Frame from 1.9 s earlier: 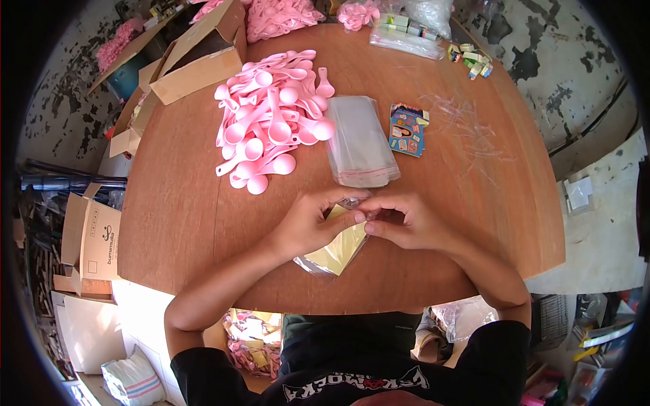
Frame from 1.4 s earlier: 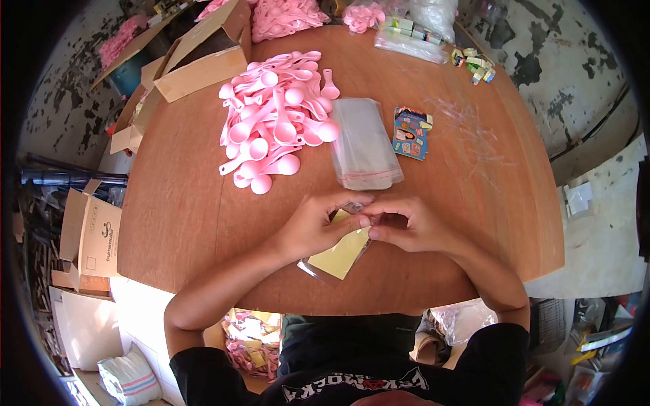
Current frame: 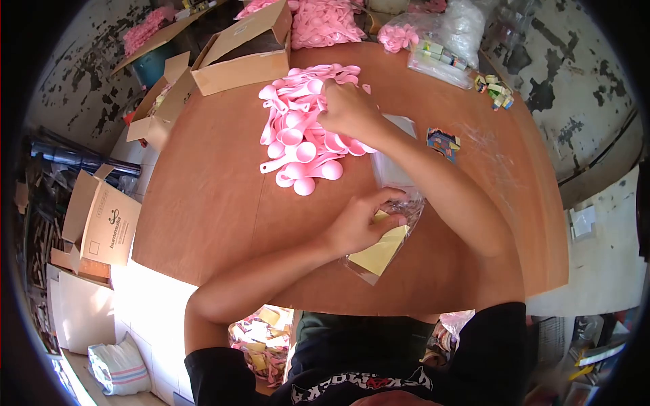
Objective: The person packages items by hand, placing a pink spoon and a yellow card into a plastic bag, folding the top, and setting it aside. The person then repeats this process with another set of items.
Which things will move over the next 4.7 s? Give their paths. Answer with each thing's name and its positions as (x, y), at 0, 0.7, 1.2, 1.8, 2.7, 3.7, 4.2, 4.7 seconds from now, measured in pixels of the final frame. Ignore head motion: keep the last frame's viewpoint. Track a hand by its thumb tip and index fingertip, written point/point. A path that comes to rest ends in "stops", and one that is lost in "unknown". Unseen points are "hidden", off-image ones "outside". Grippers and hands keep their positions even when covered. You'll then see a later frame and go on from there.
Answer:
pink plastic spoon: (321, 106) (451, 183) (446, 192) (454, 188) (445, 204) (446, 229) (443, 194) (443, 194)
left hand: (403, 221)/(404, 199) (404, 223)/(407, 204) (403, 215)/(405, 195) (397, 230)/(407, 191) (400, 228)/(409, 191) (406, 215)/(405, 179) (404, 225)/(408, 187) (403, 226)/(411, 192)
right hand: (326, 114)/(328, 91) (462, 182)/(481, 163) (456, 192)/(473, 172) (463, 190)/(481, 171) (454, 201)/(468, 179) (443, 219)/(436, 193) (456, 189)/(466, 171) (456, 191)/(466, 172)

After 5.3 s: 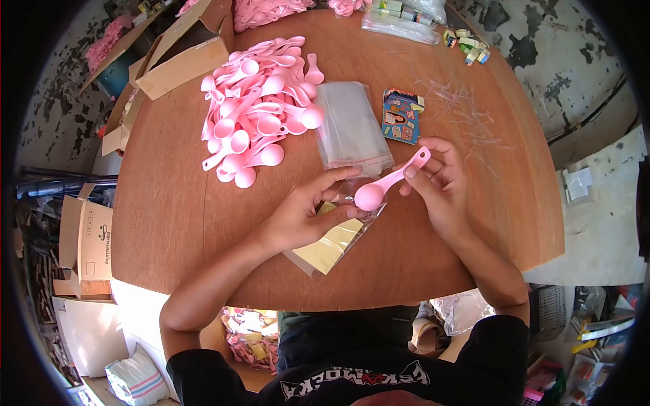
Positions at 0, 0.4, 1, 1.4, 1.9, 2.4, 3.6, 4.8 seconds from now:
clear plastic bag with yellow card: (334, 232) (334, 232) (332, 240) (333, 245) (330, 249) (328, 257) stops
pink plastic spoon: (393, 178) (388, 177) (373, 192) (377, 196) (351, 226) (353, 237) (356, 234) (356, 240)
left hand: (354, 214)/(360, 171) (354, 209)/(357, 168) (358, 213)/(360, 176) (357, 218)/(362, 177) (361, 220)/(366, 183) (368, 234)/(377, 199) (365, 235)/(374, 200) (367, 239)/(377, 207)
right hand: (408, 170)/(420, 141) (404, 172)/(414, 145) (397, 182)/(397, 159) (403, 181)/(403, 166) (374, 206)/(375, 203) (377, 202)/(379, 193) (422, 158)/(420, 160) (387, 199)/(391, 195)

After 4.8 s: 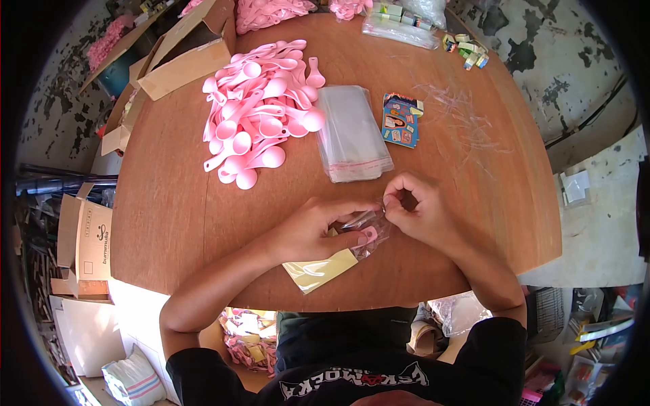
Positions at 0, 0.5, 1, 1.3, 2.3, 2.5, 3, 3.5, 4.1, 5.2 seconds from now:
thin adhesive liner strip: hidden hidden hidden hidden hidden hidden hidden (389, 201) (405, 190) (456, 124)
right hand: (387, 201)/(391, 197) (393, 201)/(400, 198) (387, 191)/(389, 187) (384, 193)/(383, 191) (378, 204)/(380, 189) (378, 203)/(379, 191) (380, 197)/(381, 190) (386, 195)/(384, 196) (413, 169)/(410, 176) (464, 130)/(459, 122)

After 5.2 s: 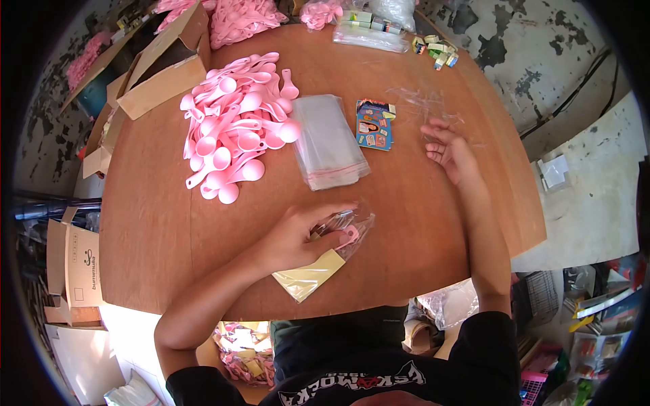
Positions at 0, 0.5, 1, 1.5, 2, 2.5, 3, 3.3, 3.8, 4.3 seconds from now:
clear plastic bag with yellow card: (320, 261) (320, 259) (322, 249) (322, 251) (322, 257) (325, 246) (350, 210) (396, 124) (351, 172) (346, 228)
pink plastic spoon: (342, 242) (342, 240) (338, 231) (341, 233) (341, 238) (339, 222) (363, 192) (416, 114) (345, 164) (333, 210)
thin adhesive liner strip: (429, 124) (438, 138) hidden hidden hidden hidden hidden hidden hidden hidden
left hand: (349, 238)/(355, 205) (347, 237)/(353, 207) (345, 225)/(346, 192) (346, 229)/(348, 195) (347, 238)/(352, 204) (338, 220)/(331, 178) (338, 210)/(333, 171) (328, 207)/(330, 174) (306, 193)/(303, 162) (334, 207)/(335, 185)
right hand: (436, 129)/(432, 121) (444, 123)/(441, 117) (364, 198)/(358, 188) (364, 205)/(356, 194) (363, 205)/(356, 198) (356, 213)/(347, 208) (378, 173)/(374, 168) (450, 100)/(445, 86) (379, 155)/(375, 146) (367, 185)/(361, 184)

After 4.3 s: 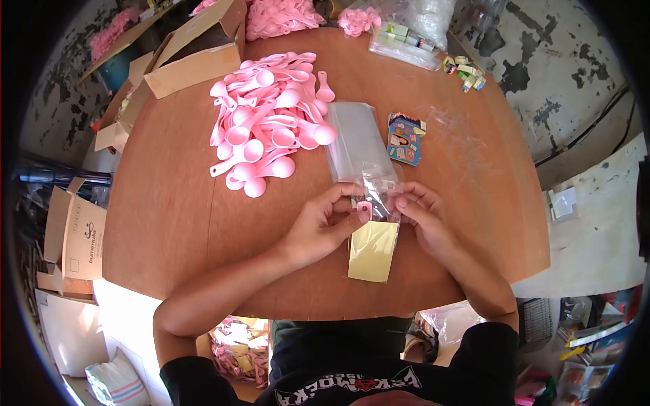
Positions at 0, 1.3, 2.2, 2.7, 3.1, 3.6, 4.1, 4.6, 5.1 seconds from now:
left hand: (366, 214)/(369, 194) (358, 213)/(371, 210) (362, 220)/(370, 217) (362, 220)/(370, 209) (359, 229)/(371, 204) (355, 238)/(373, 201) stops
right hand: (399, 197)/(392, 195) (402, 212)/(393, 209) (400, 214)/(392, 214) (389, 222)/(388, 210) (390, 223)/(390, 208) (395, 221)/(390, 205) (394, 222)/(388, 206) (393, 223)/(386, 210) (387, 227)/(388, 186)

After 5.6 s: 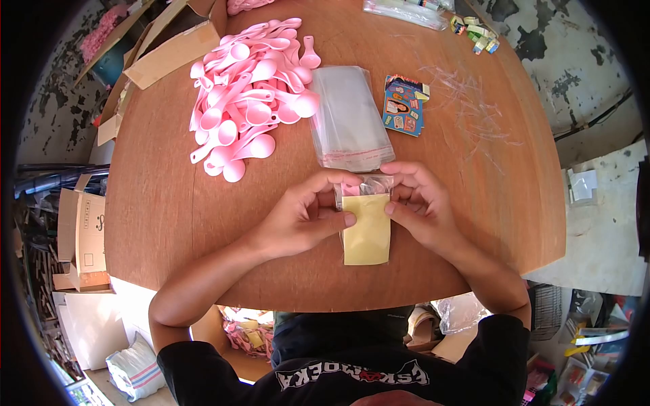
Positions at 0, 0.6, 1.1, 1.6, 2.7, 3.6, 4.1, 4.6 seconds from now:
clear plastic bag with yellow card: (366, 221) (370, 200) (383, 188) (346, 243) hidden hidden hidden hidden
pink plastic spoon: (351, 193) (359, 167) (383, 153) (350, 214) hidden hidden hidden hidden
empty clear plastic bag: hidden hidden hidden hidden (349, 117) (349, 117) (359, 83) (353, 172)
left hand: (348, 226)/(361, 184) (353, 219)/(348, 146) (356, 218)/(362, 171) (311, 269)/(319, 234) (237, 292)/(233, 292) (312, 224)/(324, 195) (339, 178)/(359, 141) (331, 170)/(341, 162)
right hand: (387, 206)/(381, 167) (393, 191)/(398, 149) (419, 175)/(415, 146) (446, 174)/(419, 146) (427, 173)/(410, 153) (357, 202)/(369, 152) (371, 191)/(392, 134) (394, 177)/(397, 141)

